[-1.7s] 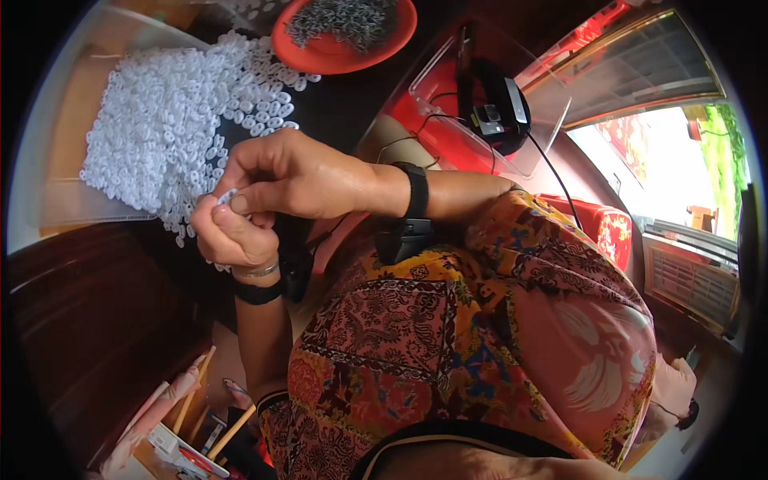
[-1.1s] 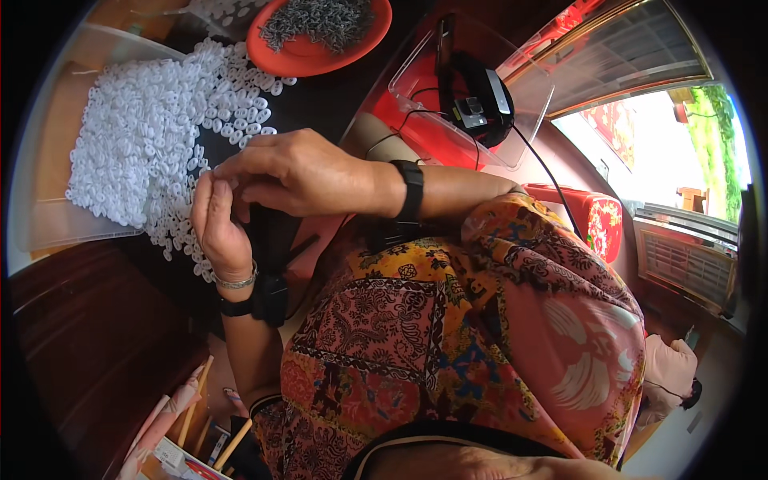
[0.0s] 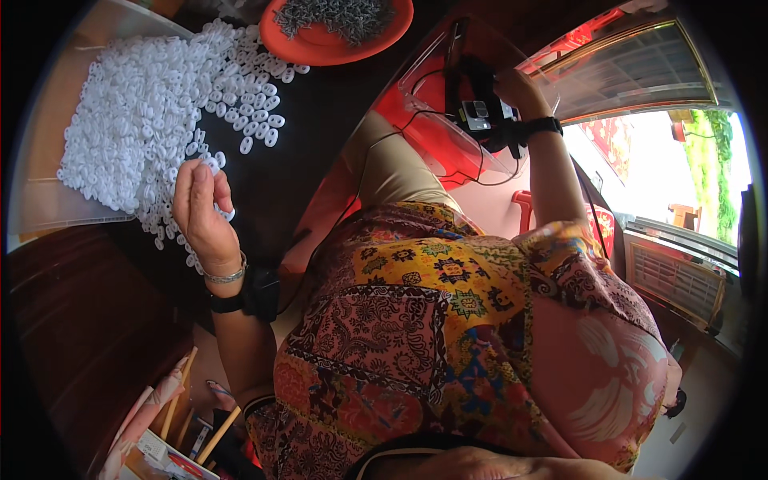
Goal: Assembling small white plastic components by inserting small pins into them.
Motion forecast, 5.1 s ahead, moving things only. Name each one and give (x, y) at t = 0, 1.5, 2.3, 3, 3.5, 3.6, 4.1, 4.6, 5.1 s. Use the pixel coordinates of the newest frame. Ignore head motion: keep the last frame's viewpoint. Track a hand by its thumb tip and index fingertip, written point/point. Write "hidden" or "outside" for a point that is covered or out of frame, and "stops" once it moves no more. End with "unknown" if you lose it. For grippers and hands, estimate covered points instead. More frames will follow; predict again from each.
white plastic pinned assembly: hidden (213, 160) (211, 161) (216, 153) (191, 164) (177, 126) hidden hidden hidden
left hand: (199, 164)/(218, 174) (200, 159)/(218, 171) (201, 159)/(217, 169) (206, 151)/(222, 157) (185, 160)/(209, 166) (195, 161)/(218, 167) (162, 168)/(192, 167) (148, 176)/(166, 173) (153, 172)/(172, 168)
right hand: (502, 87)/(500, 85) (512, 141)/(521, 146) (455, 143)/(459, 149) (438, 65)/(445, 50) (205, 181)/(193, 164) (210, 178)/(196, 162) unknown

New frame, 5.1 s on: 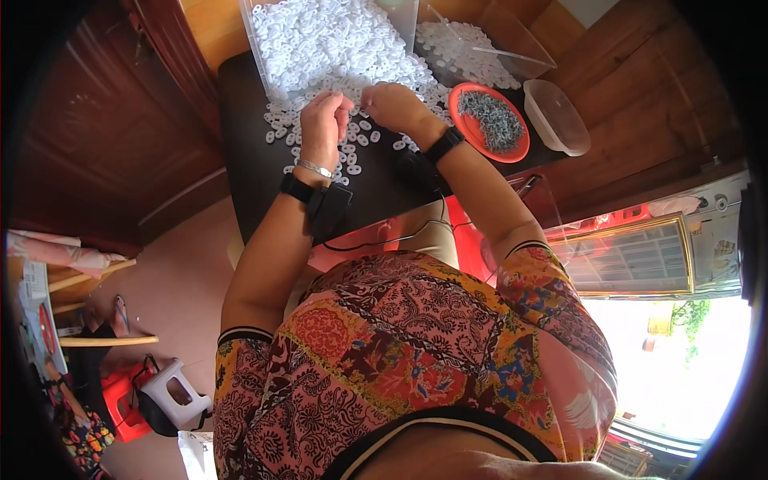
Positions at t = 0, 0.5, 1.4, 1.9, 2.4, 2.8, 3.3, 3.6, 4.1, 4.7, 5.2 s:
white oval plastic piece: hidden (380, 105) hidden hidden hidden hidden hidden hidden hidden (398, 134) (397, 137)
left hand: (338, 95)/(350, 107) (379, 115)/(384, 123) (378, 118)/(384, 131) (376, 121)/(377, 133) (361, 114)/(364, 123) (356, 120)/(360, 127) (370, 123)/(371, 133) (379, 128)/(378, 139) (381, 126)/(379, 139) (395, 130)/(391, 143) (392, 132)/(385, 145)
right hand: (370, 105)/(367, 106) (388, 101)/(385, 106) (391, 134)/(387, 121) (482, 122)/(469, 105) (551, 269)/(533, 283) (468, 115)/(453, 106) (467, 112)/(467, 109) (467, 111)/(472, 111) (495, 106)/(490, 102) (414, 116)/(406, 124) (405, 123)/(400, 132)

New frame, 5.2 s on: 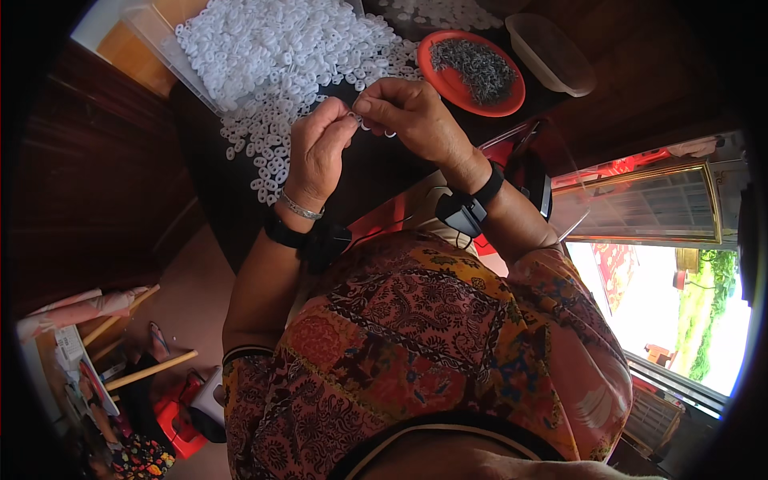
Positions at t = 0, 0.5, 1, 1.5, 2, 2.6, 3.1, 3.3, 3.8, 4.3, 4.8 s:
white oval plastic piece: (358, 120) (364, 125) (355, 116) (356, 118) hidden hidden hidden (332, 105) (318, 105) (334, 107) (327, 112)
white oval plastic piece: hidden hidden hidden hidden hidden hidden hidden hidden (337, 102) (356, 89) (344, 114)
left hand: (350, 116)/(347, 132) (355, 118)/(350, 135) (347, 114)/(348, 127) (349, 112)/(351, 128) (315, 99)/(320, 109) (257, 90)/(264, 97) (280, 94)/(287, 103) (317, 103)/(326, 112) (305, 104)/(317, 111) (323, 108)/(331, 118) (314, 108)/(323, 120)
right hand: (360, 104)/(360, 113) (360, 111)/(367, 113) (380, 90)/(371, 91) (358, 109)/(357, 109) (362, 79)/(360, 77) (328, 129)/(331, 120) (335, 94)/(335, 90) (353, 67)/(348, 71) (351, 97)/(345, 96) (371, 90)/(364, 84) (350, 121)/(339, 109)

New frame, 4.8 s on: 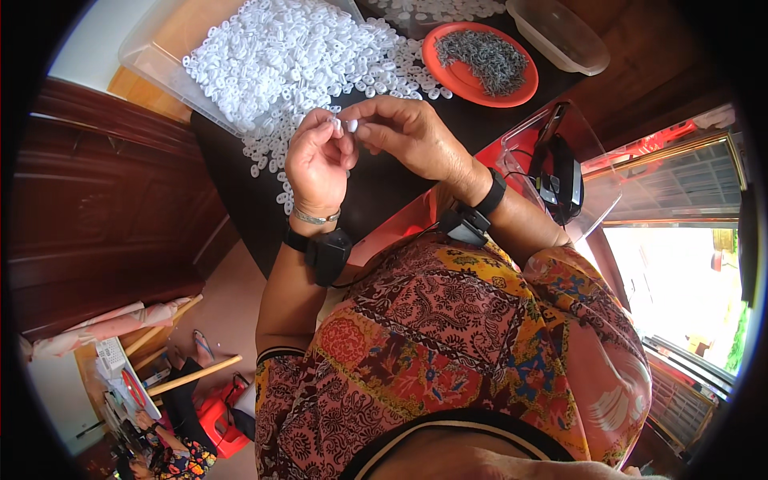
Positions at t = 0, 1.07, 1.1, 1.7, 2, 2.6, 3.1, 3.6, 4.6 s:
white oval plastic piece: (336, 125) (362, 125) (362, 125) (364, 128) (362, 128) (362, 127) (367, 125) (374, 136) (387, 146)
white oval plastic piece: (352, 125) (364, 108) (364, 108) (363, 110) (367, 106) (360, 118) (369, 116) (377, 125) (388, 137)
left hand: (323, 122)/(334, 132) (354, 123)/(359, 136) (354, 123)/(360, 136) (359, 127)/(362, 138) (359, 127)/(360, 139) (357, 126)/(360, 136) (365, 130)/(366, 139) (372, 141)/(361, 120) (390, 154)/(381, 129)
right hand: (358, 131)/(347, 120) (373, 106)/(367, 99) (373, 107)/(367, 101) (373, 112)/(362, 102) (378, 106)/(368, 98) (370, 123)/(361, 112) (373, 136)/(366, 110) (387, 145)/(373, 121) (400, 154)/(384, 132)

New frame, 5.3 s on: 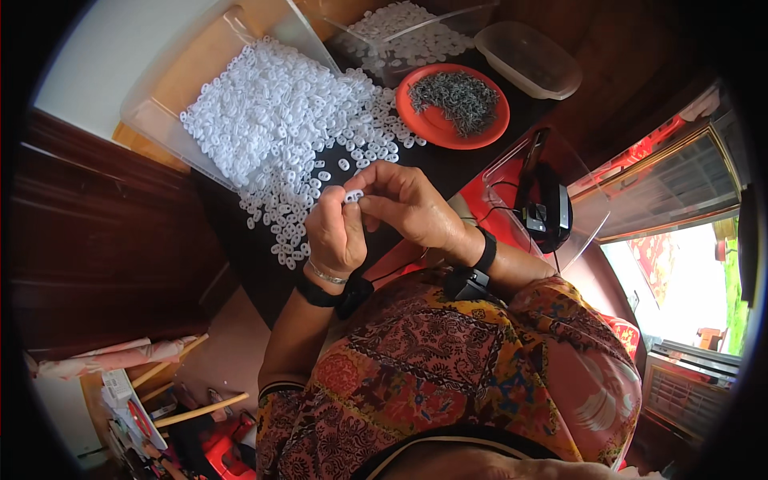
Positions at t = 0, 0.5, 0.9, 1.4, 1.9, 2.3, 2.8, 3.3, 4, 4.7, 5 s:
white oval plastic piece: (353, 199) (349, 180) (344, 181) hidden hidden hidden hidden hidden hidden hidden hidden
white oval plastic piece: (353, 194) (349, 179) (344, 181) hidden hidden hidden hidden hidden hidden hidden hidden
left hand: (351, 202)/(346, 192) (340, 177)/(352, 191) (332, 176)/(342, 190) (327, 177)/(335, 197) (312, 175)/(331, 190) (283, 169)/(291, 174) (279, 172)/(286, 173) (281, 169)/(287, 169) (308, 169)/(321, 177) (309, 171)/(320, 179) (298, 172)/(303, 181)
right hand: (359, 203)/(348, 193) (351, 189)/(345, 175) (347, 194)/(347, 176) (342, 192)/(338, 181) (347, 46)/(342, 25) (353, 125)/(351, 119) (343, 144)/(343, 140) (325, 152)/(325, 149) (320, 167)/(322, 160) (331, 163)/(329, 159) (428, 95)/(428, 89)

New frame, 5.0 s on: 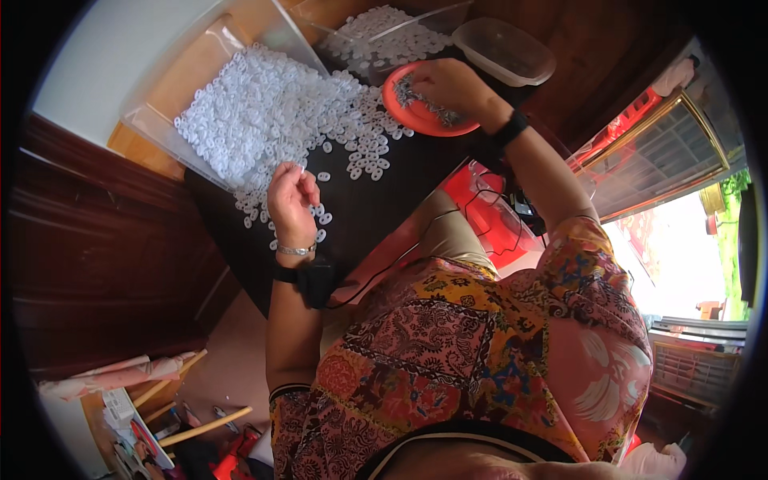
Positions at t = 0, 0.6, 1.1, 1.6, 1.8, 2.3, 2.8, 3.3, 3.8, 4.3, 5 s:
white oval plastic piece: (301, 170) (303, 173) (312, 168) (312, 169) (313, 169) (325, 169) (329, 175) hidden hidden hidden hidden
left hand: (292, 168)/(298, 177) (295, 171)/(301, 185) (302, 167)/(310, 178) (303, 168)/(312, 179) (305, 168)/(313, 178) (320, 169)/(328, 180) (325, 174)/(327, 188) (331, 174)/(338, 185) (248, 171)/(256, 177) (262, 168)/(270, 173) (275, 167)/(283, 172)
right hand: (412, 89)/(411, 84) (413, 100)/(413, 99) (419, 96)/(423, 90) (414, 98)/(409, 95) (424, 80)/(416, 75) (351, 133)/(351, 141) (329, 161)/(328, 170) (332, 166)/(337, 168) (319, 189)/(319, 182) (326, 193)/(324, 184) (351, 199)/(348, 189)

